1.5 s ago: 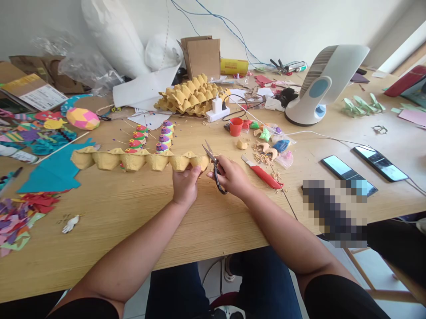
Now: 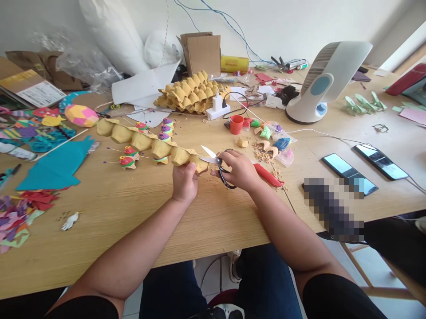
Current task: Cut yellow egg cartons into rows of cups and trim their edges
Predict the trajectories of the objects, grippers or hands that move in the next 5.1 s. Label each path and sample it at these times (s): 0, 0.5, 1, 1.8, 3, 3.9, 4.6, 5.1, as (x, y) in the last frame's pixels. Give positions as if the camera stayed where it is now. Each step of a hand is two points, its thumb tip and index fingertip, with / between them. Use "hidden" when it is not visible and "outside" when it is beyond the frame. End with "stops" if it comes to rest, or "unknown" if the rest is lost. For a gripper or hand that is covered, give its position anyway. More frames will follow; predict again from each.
yellow egg carton strip: (151, 144) (152, 143) (152, 144) (153, 144) (149, 154) (148, 152) (145, 156) (155, 153)
black-handled scissors: (219, 165) (221, 163) (220, 165) (220, 163) (219, 167) (221, 161) (220, 166) (228, 159)
left hand: (195, 161)/(193, 153) (194, 161)/(193, 154) (193, 159)/(193, 153) (192, 160)/(193, 154) (201, 159)/(195, 150) (198, 159)/(193, 151) (202, 161)/(191, 151) (211, 171)/(202, 154)
right hand: (210, 172)/(214, 161) (212, 169)/(218, 162) (210, 172)/(213, 160) (212, 169)/(216, 160) (209, 171)/(209, 169) (209, 167)/(215, 163) (205, 174)/(210, 163) (213, 166)/(218, 160)

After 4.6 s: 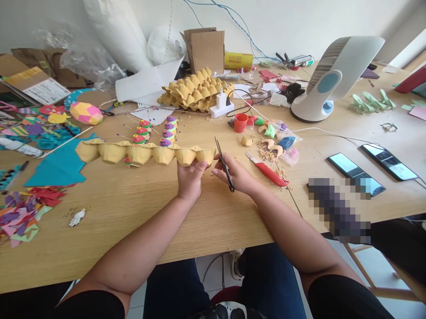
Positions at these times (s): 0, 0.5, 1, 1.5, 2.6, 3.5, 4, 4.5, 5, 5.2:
yellow egg carton strip: (151, 154) (161, 151) (175, 200) (199, 202) (171, 187) stops
black-handled scissors: (224, 165) (233, 158) (246, 151) (240, 155) (231, 163) stops
left hand: (207, 160)/(196, 149) (216, 170)/(207, 152) (209, 160)/(213, 154) (218, 174)/(225, 163) (191, 153)/(206, 148) (186, 152)/(206, 151) (189, 157)/(206, 151) (189, 155)/(206, 159) unknown
right hand: (210, 173)/(215, 162) (219, 165)/(223, 159) (242, 154)/(237, 158) (230, 158)/(234, 160) (222, 165)/(224, 160) (219, 169)/(222, 161) (221, 166)/(225, 162) (222, 165)/(225, 162) (220, 167)/(224, 166) (221, 167)/(225, 167)

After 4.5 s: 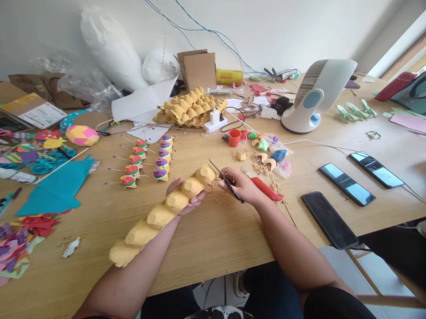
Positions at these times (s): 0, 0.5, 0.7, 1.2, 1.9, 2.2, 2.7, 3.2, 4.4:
yellow egg carton strip: (168, 210) (169, 210) (169, 210) (172, 213) (174, 212) (175, 210) (176, 221) (165, 214) (162, 215)
right hand: (217, 184)/(219, 180) (215, 186)/(219, 184) (215, 187)/(220, 185) (215, 186)/(222, 186) (217, 184)/(226, 185) (219, 181)/(223, 183) (216, 186)/(221, 186) (213, 189)/(217, 186) (208, 191)/(215, 188)

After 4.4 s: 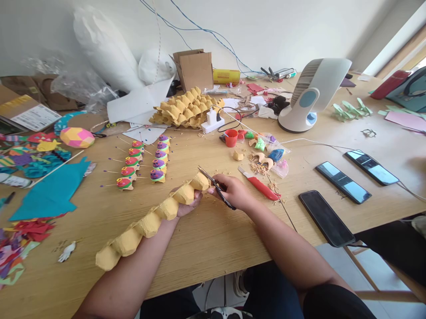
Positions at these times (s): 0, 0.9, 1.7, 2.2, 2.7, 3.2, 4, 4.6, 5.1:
yellow egg carton strip: (158, 217) (158, 211) (162, 210) (167, 207) (159, 207) (157, 207) (160, 208) stops
black-handled scissors: (217, 186) (221, 180) (224, 173) (225, 174) (219, 182) (213, 194) (212, 195) (213, 190) (213, 190)
left hand: (191, 188)/(193, 190) (193, 182)/(193, 187) (197, 184)/(206, 187) (192, 179)/(210, 185) (182, 177)/(191, 177) (181, 176)/(185, 175) (180, 174)/(192, 176) (185, 177)/(196, 166) (188, 177)/(200, 170)
right hand: (205, 192)/(212, 189) (209, 183)/(217, 184) (213, 181)/(218, 172) (214, 180)/(216, 174) (211, 185)/(211, 185) (201, 205)/(205, 195) (202, 206)/(204, 194) (201, 198)/(203, 189) (203, 196)/(202, 188)

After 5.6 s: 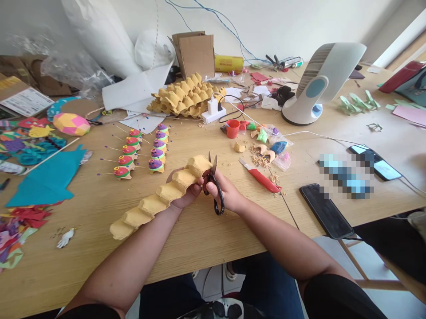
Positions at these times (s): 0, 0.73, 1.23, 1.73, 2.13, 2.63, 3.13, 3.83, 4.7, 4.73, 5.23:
yellow egg carton strip: (161, 197) (161, 197) (161, 197) (160, 197) (162, 200) (164, 175) (159, 156) (184, 145) (212, 163) stops
black-handled scissors: (213, 181) (213, 181) (213, 179) (215, 176) (221, 169) (232, 162) (230, 162) (234, 160) (252, 202) (252, 208) (239, 226)
left hand: (186, 166)/(198, 158) (189, 169)/(202, 163) (183, 165)/(198, 158) (184, 165)/(196, 157) (191, 171)/(202, 165) (193, 168)/(202, 166) (190, 173)/(199, 160) (195, 169)/(200, 165) (208, 174)/(216, 176) (208, 173)/(217, 177) (213, 179)/(217, 178)
right hand: (204, 185)/(202, 177) (203, 186)/(202, 178) (200, 185)/(201, 177) (203, 181)/(206, 179) (213, 168)/(213, 171) (221, 164)/(223, 159) (219, 166)/(221, 160) (220, 159)/(228, 155) (241, 201)/(242, 194) (241, 209)/(242, 201) (227, 231)/(234, 217)

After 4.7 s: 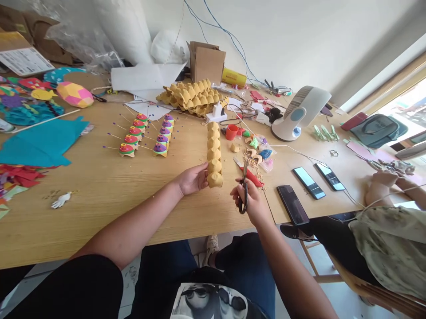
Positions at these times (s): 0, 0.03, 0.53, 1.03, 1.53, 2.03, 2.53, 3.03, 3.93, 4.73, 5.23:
yellow egg carton strip: (214, 154) (215, 155) (215, 153) (213, 152) (212, 151) (211, 149) (212, 144) (212, 141) (217, 143) stops
black-handled scissors: (244, 186) (243, 191) (230, 206) (222, 198) (222, 196) (224, 197) (232, 199) (225, 199) (225, 199) (227, 200) (232, 203)
left hand: (209, 163)/(216, 166) (209, 162)/(216, 166) (213, 168)/(217, 167) (213, 166)/(216, 167) (213, 168)/(215, 168) (213, 170)/(215, 168) (216, 173)/(215, 168) (216, 176)/(215, 170) (218, 179)/(216, 173) stops
right hand: (236, 183)/(236, 181) (235, 189)/(235, 187) (220, 209)/(226, 199) (215, 199)/(221, 192) (218, 198)/(222, 192) (221, 199)/(224, 193) (225, 199)/(228, 194) (218, 200)/(222, 196) (219, 199)/(222, 201) (222, 201)/(223, 201) (222, 204)/(225, 202)

